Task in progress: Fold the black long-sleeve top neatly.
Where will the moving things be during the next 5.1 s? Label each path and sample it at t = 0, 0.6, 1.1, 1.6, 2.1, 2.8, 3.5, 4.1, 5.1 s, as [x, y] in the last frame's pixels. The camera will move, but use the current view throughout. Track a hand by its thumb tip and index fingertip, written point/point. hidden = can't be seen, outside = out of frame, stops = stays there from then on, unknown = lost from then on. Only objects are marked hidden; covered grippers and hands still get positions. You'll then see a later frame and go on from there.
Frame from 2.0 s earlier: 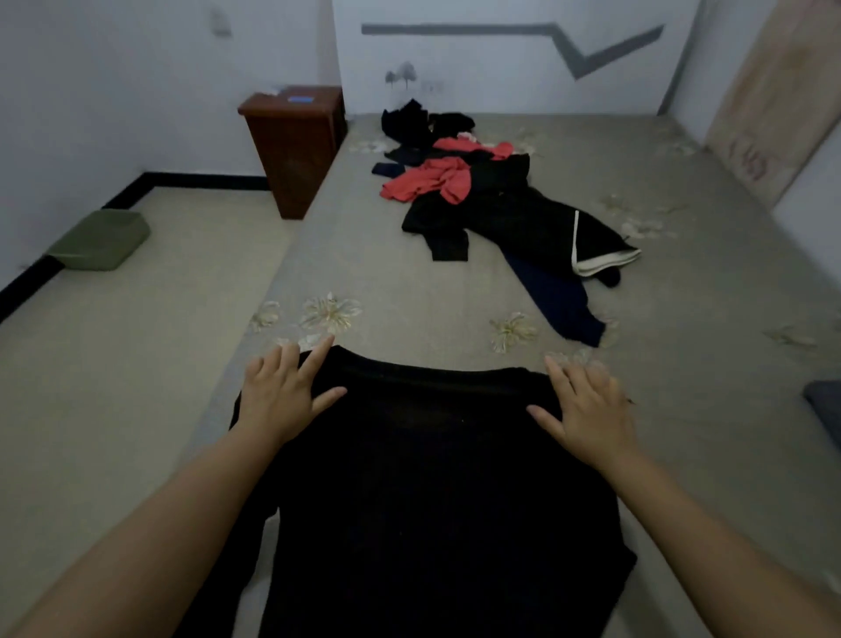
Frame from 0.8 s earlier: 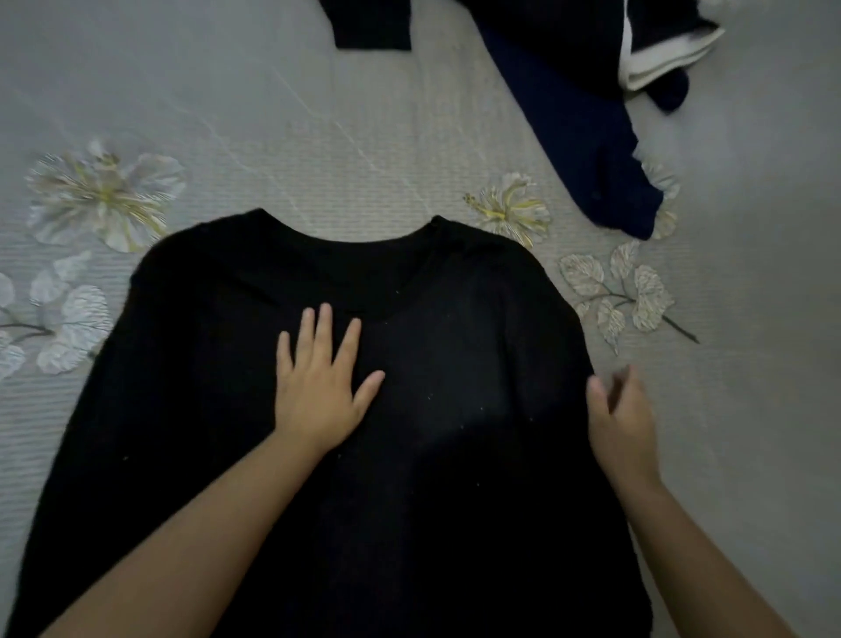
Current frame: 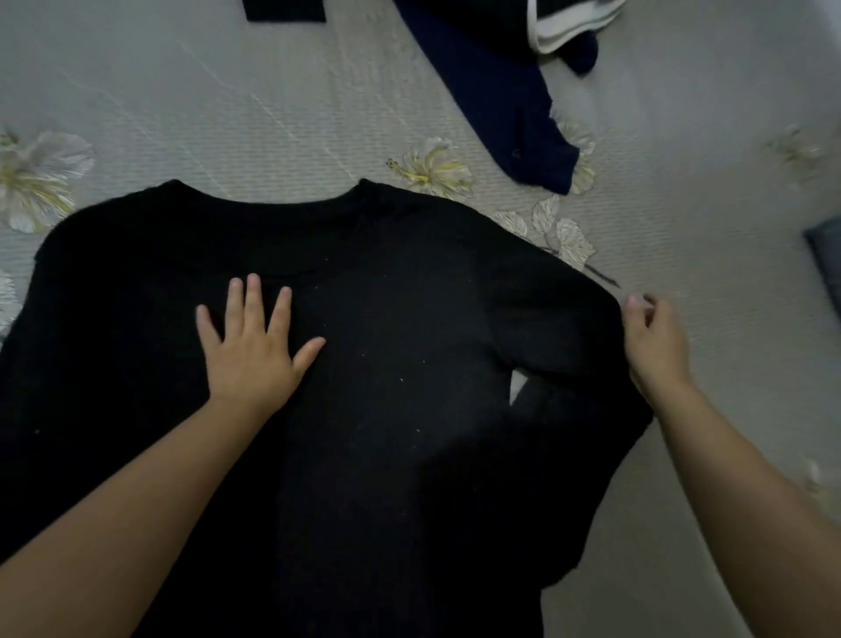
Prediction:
black long-sleeve top: [296, 454] [369, 457] [482, 387] [432, 382] [396, 518] [135, 556] [121, 570] [242, 581] [296, 465]
left hand: [316, 331]/[280, 277] [542, 403]/[493, 352] [607, 381]/[587, 336] [635, 387]/[587, 334] [313, 449]/[255, 410] outside outside [195, 383]/[14, 292] [115, 382]/[108, 368]
right hand: [631, 295]/[643, 293] [787, 378]/[792, 316] outside/[819, 395] [787, 391]/[817, 385] [613, 323]/[632, 287] [47, 362]/[49, 276] [59, 424]/[80, 371] [419, 402]/[426, 361] [494, 296]/[524, 285]

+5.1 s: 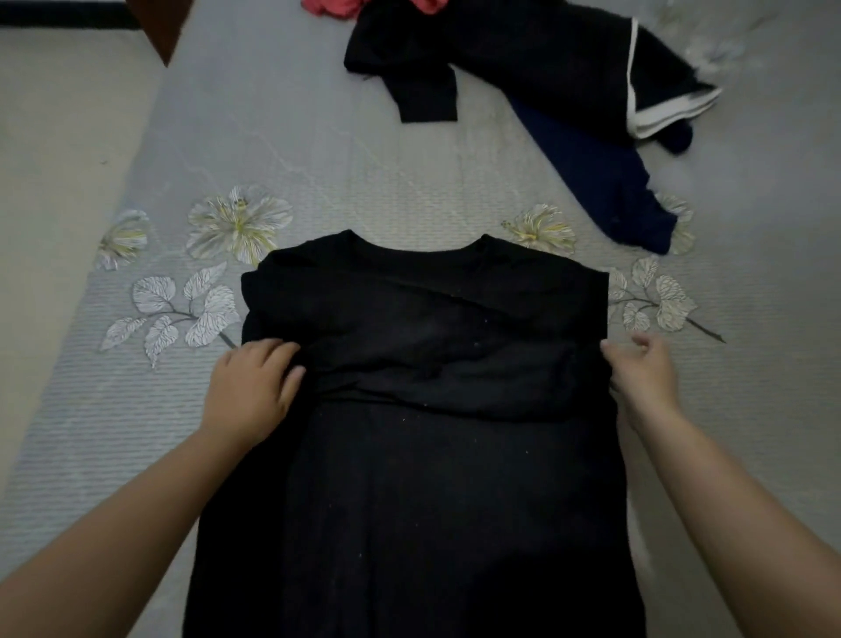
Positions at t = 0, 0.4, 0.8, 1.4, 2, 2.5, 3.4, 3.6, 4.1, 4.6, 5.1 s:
black long-sleeve top: [420, 460] [419, 411] [414, 408] [407, 460] [408, 545] outside [418, 462] [415, 415] [421, 411] [510, 471] [543, 470]
left hand: [303, 370]/[289, 362] [307, 273]/[304, 242] [279, 271]/[294, 226] [301, 375]/[298, 347] outside outside [190, 359]/[129, 339] [265, 321]/[213, 293] [297, 420]/[257, 383] [390, 513]/[352, 458] [658, 416]/[663, 375]
right hand: [600, 334]/[627, 328] [583, 331]/[589, 312] [556, 298]/[585, 285] [529, 376]/[548, 338] outside outside [662, 370]/[713, 369] [600, 340]/[646, 328] [582, 440]/[653, 431] [699, 464]/[763, 435] [727, 501]/[777, 495]

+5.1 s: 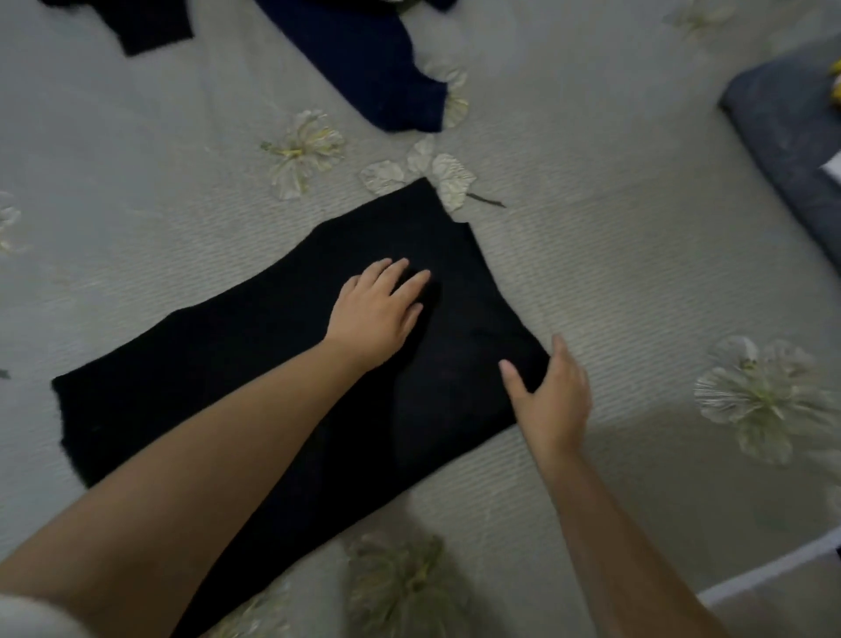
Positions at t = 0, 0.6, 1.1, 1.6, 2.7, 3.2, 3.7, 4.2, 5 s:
black long-sleeve top: [322, 388] [386, 362] [234, 460] [187, 447] [225, 519] [648, 586] outside outside outside
left hand: [420, 302]/[424, 260] [486, 274]/[463, 246] [329, 330]/[337, 269] [68, 471]/[112, 429] [177, 471]/[153, 369] [529, 474]/[511, 326] outside outside outside
right hand: [502, 360]/[556, 339] [505, 360]/[530, 353] [352, 412]/[416, 375] [95, 623]/[141, 591] [278, 574]/[347, 515] outside outside outside outside

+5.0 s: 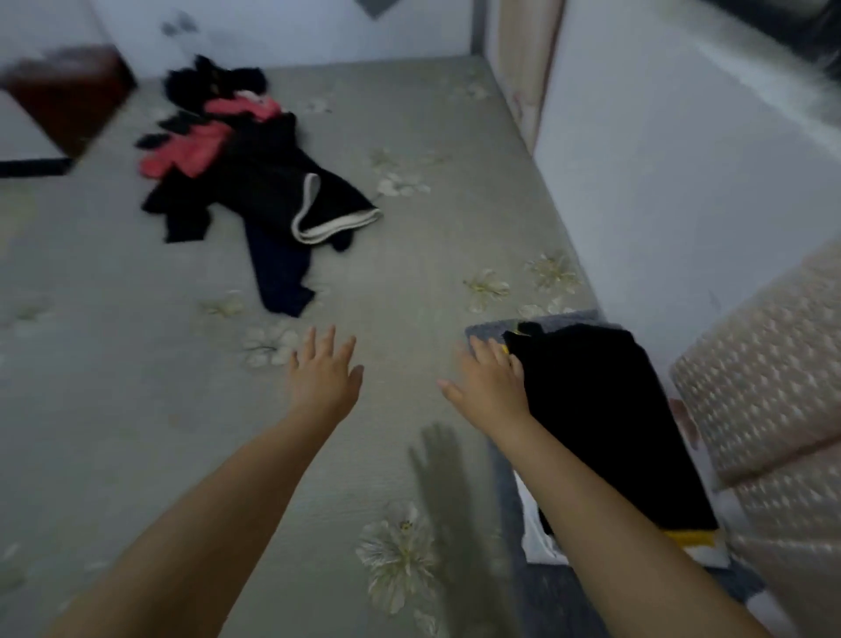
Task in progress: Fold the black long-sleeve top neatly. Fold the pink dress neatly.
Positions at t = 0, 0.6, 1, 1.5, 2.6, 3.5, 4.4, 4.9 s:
pink dress with lace collar and black sleeves: [195, 145] [195, 145] [195, 145] [195, 145] [195, 145] [195, 145] [195, 145] [254, 216]
left hand: [360, 356]/[350, 324] outside outside unknown
right hand: [441, 375]/[457, 337] outside outside outside outside outside [171, 93]/[191, 96] [189, 104]/[231, 139]

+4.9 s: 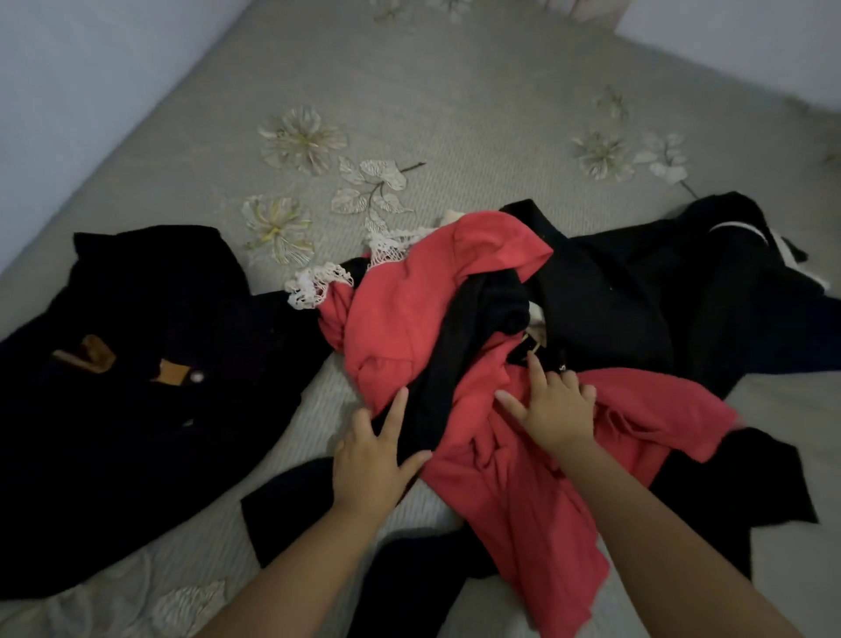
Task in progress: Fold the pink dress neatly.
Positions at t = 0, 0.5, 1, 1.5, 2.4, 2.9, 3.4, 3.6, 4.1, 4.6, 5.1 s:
pink dress with lace collar and black sleeves: [493, 408] [481, 452] [477, 474] [529, 542] [461, 542] [542, 587] [512, 576] [502, 566] [487, 590] [490, 607] hidden
left hand: [434, 479]/[401, 402] [309, 314]/[309, 253] [358, 452]/[328, 396] [494, 490]/[491, 423] [252, 505]/[211, 447] [507, 512]/[497, 437] [470, 494]/[437, 424] [445, 404]/[457, 353] [435, 480]/[491, 413] [450, 505]/[498, 437] unknown
right hand: [506, 395]/[530, 345] [517, 555]/[512, 535] [457, 448]/[469, 459] [578, 538]/[563, 508] [381, 405]/[399, 389] outside [567, 539]/[573, 548] [567, 542]/[584, 555] [600, 626]/[638, 610] [627, 637]/[692, 617] unknown

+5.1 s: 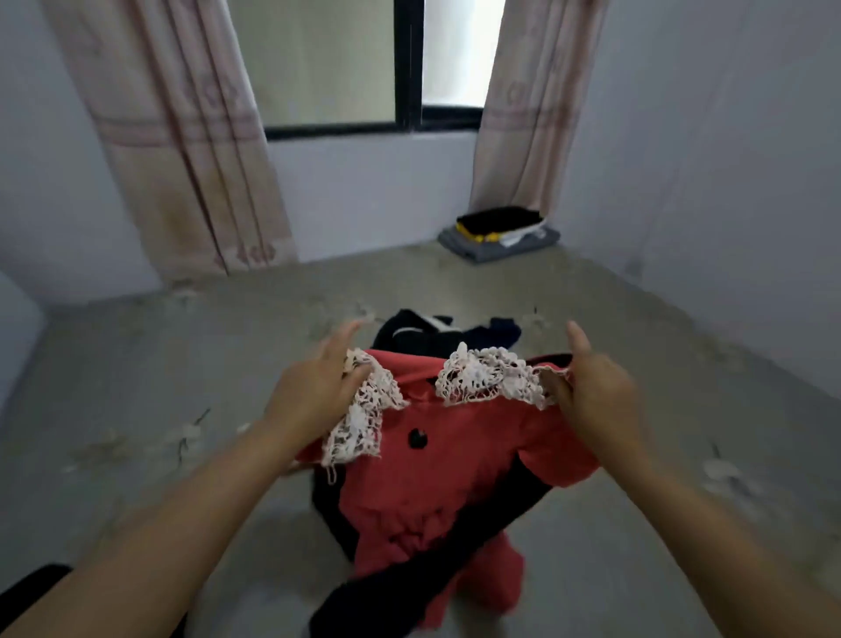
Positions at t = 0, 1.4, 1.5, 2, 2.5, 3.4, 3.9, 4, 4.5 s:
pink dress with lace collar and black sleeves: [434, 480] hidden hidden hidden outside [610, 434] [598, 451] stops
left hand: [370, 354]/[355, 311] outside unknown
right hand: [538, 374]/[565, 328] outside outside unknown

